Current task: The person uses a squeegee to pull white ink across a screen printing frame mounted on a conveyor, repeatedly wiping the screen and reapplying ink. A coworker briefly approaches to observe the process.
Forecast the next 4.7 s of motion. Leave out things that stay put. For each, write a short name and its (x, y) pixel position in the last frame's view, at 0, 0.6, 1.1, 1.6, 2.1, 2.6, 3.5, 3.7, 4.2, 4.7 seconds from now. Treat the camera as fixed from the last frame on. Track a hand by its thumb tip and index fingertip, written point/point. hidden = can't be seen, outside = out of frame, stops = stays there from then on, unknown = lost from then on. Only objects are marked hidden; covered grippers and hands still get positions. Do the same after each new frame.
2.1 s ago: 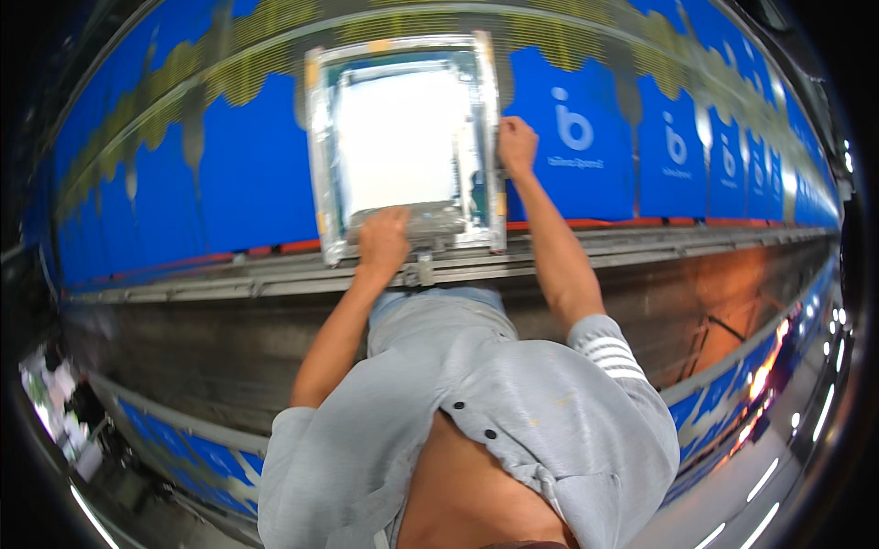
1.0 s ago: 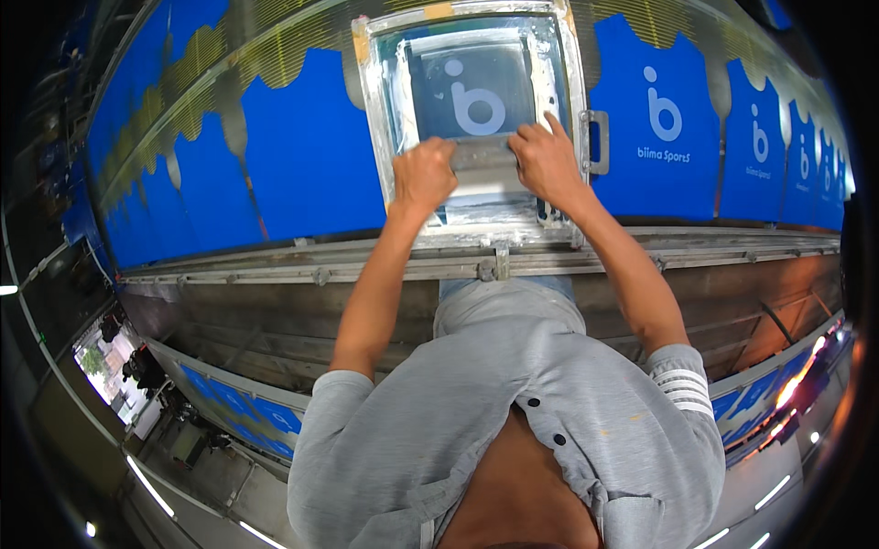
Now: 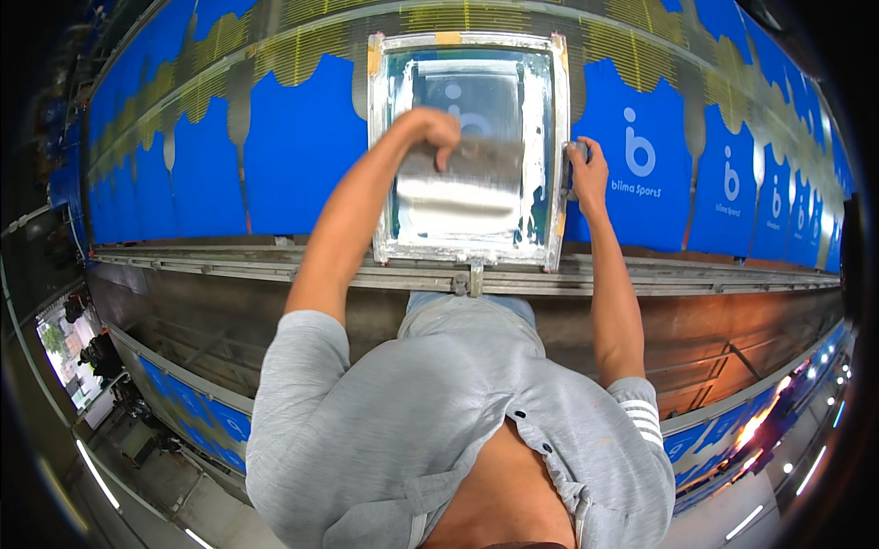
metal screen printing frame: (468, 148) (471, 149) (348, 144) (313, 160) (304, 157) (304, 157) (325, 154) (332, 155) (334, 153) (263, 157)
metal squeegee: (463, 176) (463, 207) (354, 230) (311, 231) (309, 135) (304, 149) (334, 207) (313, 185) (314, 178) (259, 228)
left hand: (440, 168)/(437, 153) (446, 214)/(465, 193) (335, 240)/(344, 219) (293, 234)/(301, 223) (283, 144)/(292, 135) (278, 155)/(290, 144) (319, 213)/(324, 206) (296, 181)/(302, 168) (303, 189)/(311, 174) (249, 236)/(253, 222)
right hand: (571, 146)/(579, 140) (573, 134)/(581, 132) (446, 127)/(451, 125) (398, 132)/(408, 130) (332, 131)/(332, 130) (332, 144)/(324, 139) (398, 134)/(423, 125) (403, 136)/(423, 134) (400, 132)/(422, 122) (318, 135)/(326, 131)

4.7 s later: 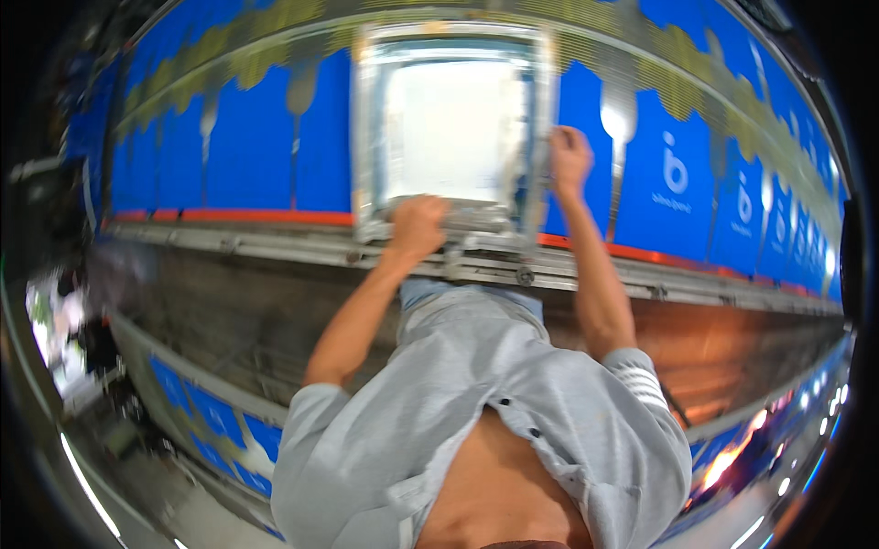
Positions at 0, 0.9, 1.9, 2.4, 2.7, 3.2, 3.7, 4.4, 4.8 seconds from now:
metal screen printing frame: (453, 135) (381, 139) (381, 139) (381, 139) (383, 143) (385, 141) (286, 139) (261, 148) (259, 150)
metal squeegee: (453, 217) (370, 207) (368, 197) (389, 197) (382, 126) (368, 188) (278, 207) (253, 210) (269, 115)
left hand: (434, 224)/(445, 207) (344, 209)/(350, 206) (341, 203)/(351, 193) (371, 204)/(376, 198) (361, 125)/(367, 115) (363, 194)/(370, 179) (270, 212)/(276, 202) (246, 215)/(251, 207) (249, 123)/(257, 116)
right hand: (556, 132)/(558, 130) (423, 132)/(434, 124) (399, 200)/(396, 199) (466, 132)/(490, 117) (473, 136)/(482, 133) (477, 124)/(488, 127) (364, 123)/(369, 120) (321, 131)/(332, 128) (285, 109)/(287, 108)

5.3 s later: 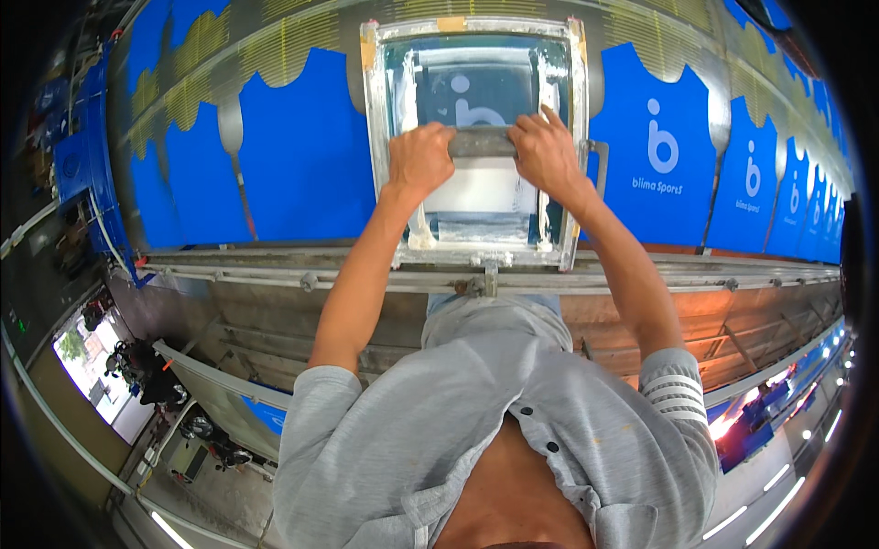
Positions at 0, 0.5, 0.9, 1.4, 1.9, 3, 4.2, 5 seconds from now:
metal screen printing frame: (475, 140) (475, 140) (476, 135) (484, 137) (394, 134) (305, 157) (305, 157) (315, 156)
metal squeegee: (482, 143) (486, 222) (472, 170) (483, 154) (402, 227) (311, 117) (341, 206) (310, 191)
left hand: (438, 148)/(453, 134) (468, 225)/(472, 215) (448, 170)/(449, 147) (467, 160)/(482, 143) (386, 233)/(396, 215) (284, 128)/(294, 117) (326, 215)/(330, 205) (304, 200)/(311, 181)
right hand: (523, 147)/(518, 140) (513, 207)/(520, 177) (585, 135)/(588, 130) (594, 126)/(598, 124) (518, 111)/(515, 108) (333, 112)/(336, 109) (383, 136)/(409, 118) (405, 122)/(420, 116)

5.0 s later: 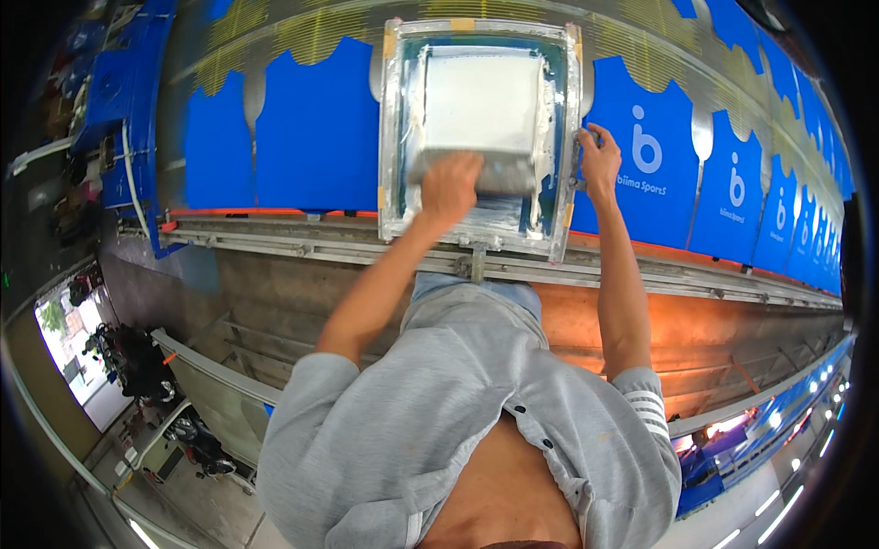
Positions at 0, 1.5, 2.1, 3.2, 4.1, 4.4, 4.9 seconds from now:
metal screen printing frame: (479, 137) (319, 143) (317, 134) (317, 134) (341, 135) (318, 134) (225, 144)
metal squeegee: (475, 172) (313, 214) (331, 125) (334, 196) (320, 166) (310, 210) (225, 209)
left hand: (465, 179)/(480, 161) (295, 212)/(300, 206) (308, 131)/(317, 125) (313, 200)/(317, 193) (310, 171)/(320, 155) (301, 218)/(308, 202) (216, 210)/(220, 201)
right hand: (582, 131)/(587, 129) (424, 114)/(430, 114) (345, 129)/(355, 117) (344, 163)/(356, 146) (420, 117)/(432, 116) (410, 105)/(421, 106) (280, 126)/(288, 124)

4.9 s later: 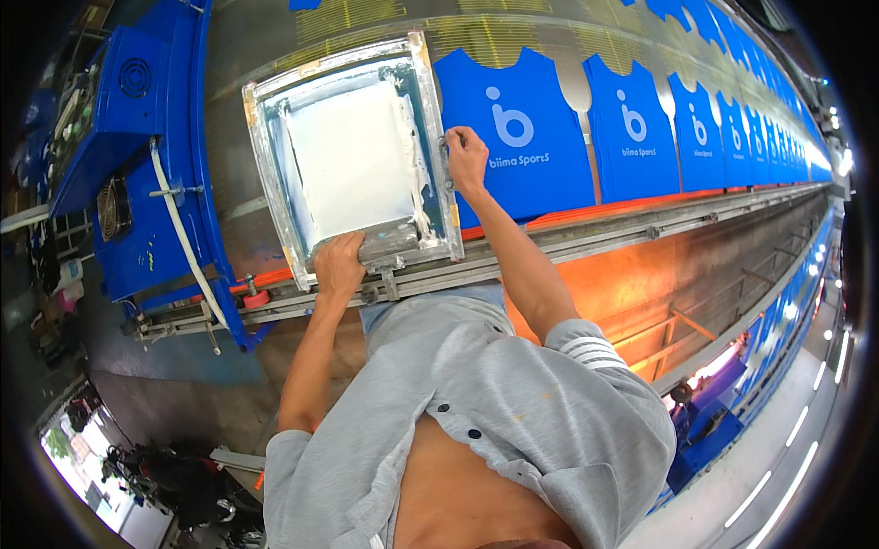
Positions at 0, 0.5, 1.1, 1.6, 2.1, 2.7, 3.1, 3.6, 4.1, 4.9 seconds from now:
metal screen printing frame: (353, 161) (351, 169) (343, 169) (343, 169) (343, 169) (353, 172) (352, 171) (354, 155) (337, 160) (152, 389)
metal squeegee: (371, 247) (362, 247) (335, 97) (358, 212) (376, 229) (334, 96) (354, 221) (307, 221) (237, 356) (189, 455)
left hand: (353, 252)/(361, 237) (347, 253)/(354, 238) (303, 116)/(307, 113) (327, 225)/(336, 210) (359, 239)/(361, 232) (315, 100)/(326, 90) (349, 228)/(354, 209) (322, 254)/(316, 239) (229, 374)/(229, 342) (193, 474)/(184, 456)
right hand: (451, 131)/(451, 131) (438, 128)/(442, 128) (373, 88)/(364, 88) (391, 203)/(386, 202) (412, 171)/(426, 147) (447, 153)/(453, 160) (448, 141)/(452, 156) (431, 125)/(434, 124) (441, 162)/(438, 154) (181, 395)/(162, 374)

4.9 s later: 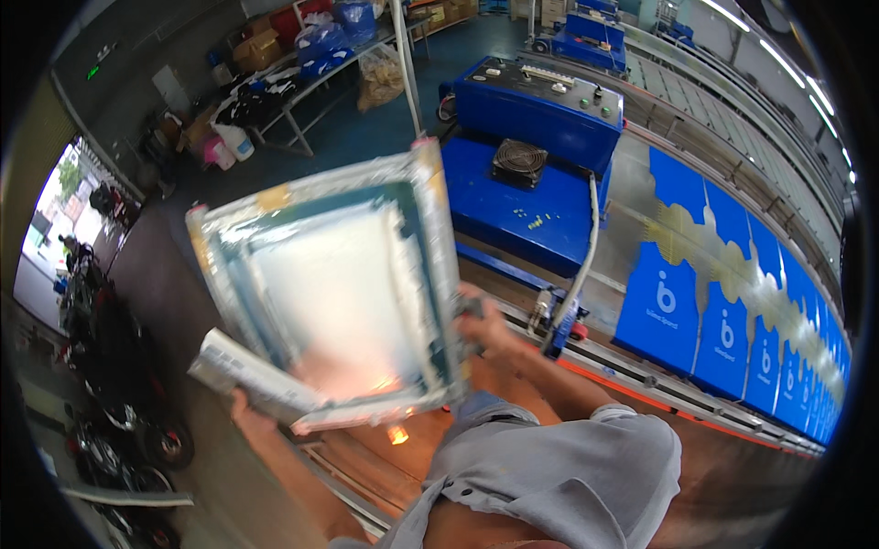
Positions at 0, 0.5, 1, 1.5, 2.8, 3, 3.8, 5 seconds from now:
metal screen printing frame: (334, 288) (255, 358) (261, 306) (260, 293) (246, 307) (236, 319) (247, 345) (251, 324)
metal squeegee: (257, 377) (191, 386) (196, 306) (204, 279) (184, 289) (174, 283) (167, 311) (190, 309)
left hand: (230, 393)/(243, 370) (172, 387)/(182, 383) (181, 307)/(193, 305) (188, 275)/(202, 275) (180, 275)/(185, 281) (167, 284)/(166, 287) (152, 305)/(158, 310) (174, 297)/(184, 304)
right hand: (452, 326)/(446, 290) (307, 364)/(313, 376) (285, 247)/(287, 257) (462, 109)/(471, 112) (600, 90)/(616, 98) (619, 109)/(634, 121) (628, 87)/(645, 91) (616, 105)/(622, 104)

